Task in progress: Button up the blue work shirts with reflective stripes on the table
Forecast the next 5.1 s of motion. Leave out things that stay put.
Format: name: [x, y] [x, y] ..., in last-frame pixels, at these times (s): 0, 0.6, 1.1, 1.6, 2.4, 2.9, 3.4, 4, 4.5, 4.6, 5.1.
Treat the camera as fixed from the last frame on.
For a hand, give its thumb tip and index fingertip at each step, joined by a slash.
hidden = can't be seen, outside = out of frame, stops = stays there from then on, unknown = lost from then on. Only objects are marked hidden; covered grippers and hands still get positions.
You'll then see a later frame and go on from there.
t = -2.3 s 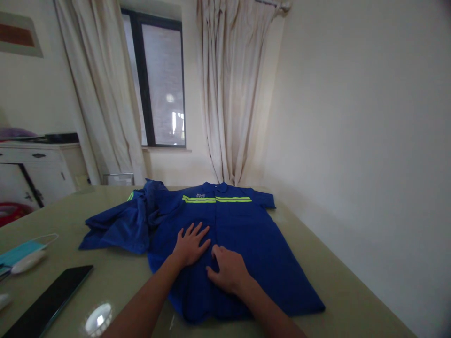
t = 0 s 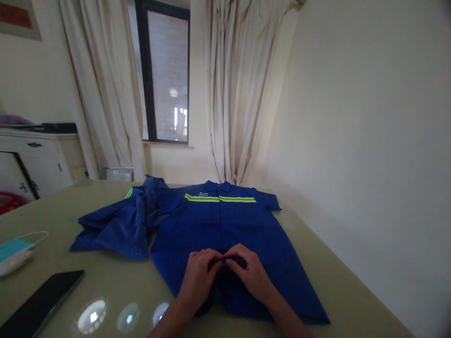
left hand: [220, 260]/[225, 261] [222, 261]/[226, 263] [228, 273]/[227, 269] [219, 265]/[226, 268] [219, 258]/[222, 258] [220, 262]/[226, 263] [222, 262]/[226, 266] [223, 270]/[226, 270] [222, 278]/[231, 256] [221, 279]/[229, 253] [219, 279]/[230, 248]
right hand: [226, 260]/[224, 258] [225, 262]/[226, 250] [229, 259]/[227, 253] [229, 255]/[227, 254] [225, 266]/[228, 265] [226, 268]/[230, 269] [229, 264]/[228, 265] [250, 250]/[244, 243] [229, 253]/[229, 255] [227, 259]/[227, 254] [231, 264]/[229, 246]

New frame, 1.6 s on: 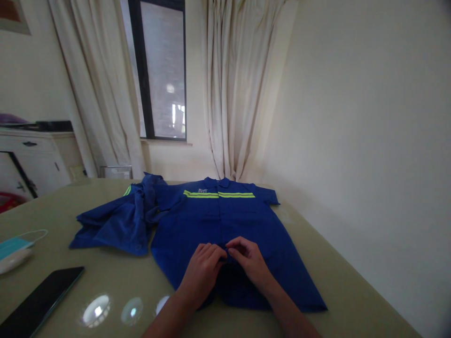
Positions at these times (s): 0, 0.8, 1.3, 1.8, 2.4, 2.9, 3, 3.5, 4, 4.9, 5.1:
left hand: [219, 259]/[226, 262] [219, 252]/[222, 252] [219, 256]/[226, 257] [221, 257]/[226, 260] [222, 264]/[225, 264] [221, 272]/[231, 251] [220, 273]/[229, 248] [219, 272]/[229, 242] [220, 272]/[229, 244] [218, 256]/[222, 258] [221, 256]/[223, 258]
right hand: [228, 249]/[227, 248] [224, 260]/[227, 259] [226, 262]/[229, 263] [229, 258]/[228, 259] [249, 244]/[243, 237] [229, 247]/[228, 250] [226, 253]/[227, 248] [231, 258]/[229, 240] [236, 259]/[228, 244] [227, 268]/[224, 261] [227, 266]/[225, 262]

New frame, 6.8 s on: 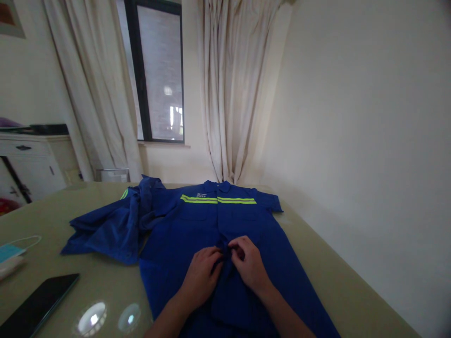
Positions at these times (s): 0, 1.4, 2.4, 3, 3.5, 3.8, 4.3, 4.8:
blue work shirt with reflective stripes: [223, 245] [226, 265] [230, 263] [234, 283] [229, 277] stops
left hand: [220, 263]/[226, 258] [222, 247]/[224, 248] [228, 252]/[231, 251] [232, 279]/[230, 255] [222, 242]/[223, 244] [222, 239]/[224, 241] [222, 236]/[222, 241] [220, 234]/[222, 237]
right hand: [236, 252]/[228, 248] [230, 249]/[228, 253] [236, 239]/[231, 234] [229, 242]/[227, 239] [230, 239]/[227, 243] [228, 239]/[226, 243] stops

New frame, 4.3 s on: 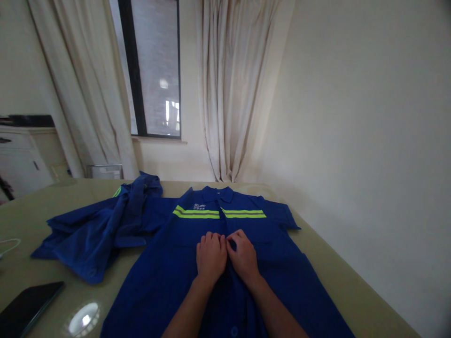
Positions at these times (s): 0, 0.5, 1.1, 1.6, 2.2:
blue work shirt with reflective stripes: [229, 279] [227, 280] [233, 282] [232, 322] [230, 311]
left hand: [221, 237]/[221, 242] [219, 234]/[221, 238] [228, 250]/[230, 236] [230, 302]/[231, 274] [223, 240]/[221, 249]
right hand: [228, 239]/[225, 243] [225, 239]/[223, 241] [239, 235]/[232, 226] [227, 250]/[228, 249] [230, 244]/[227, 248]

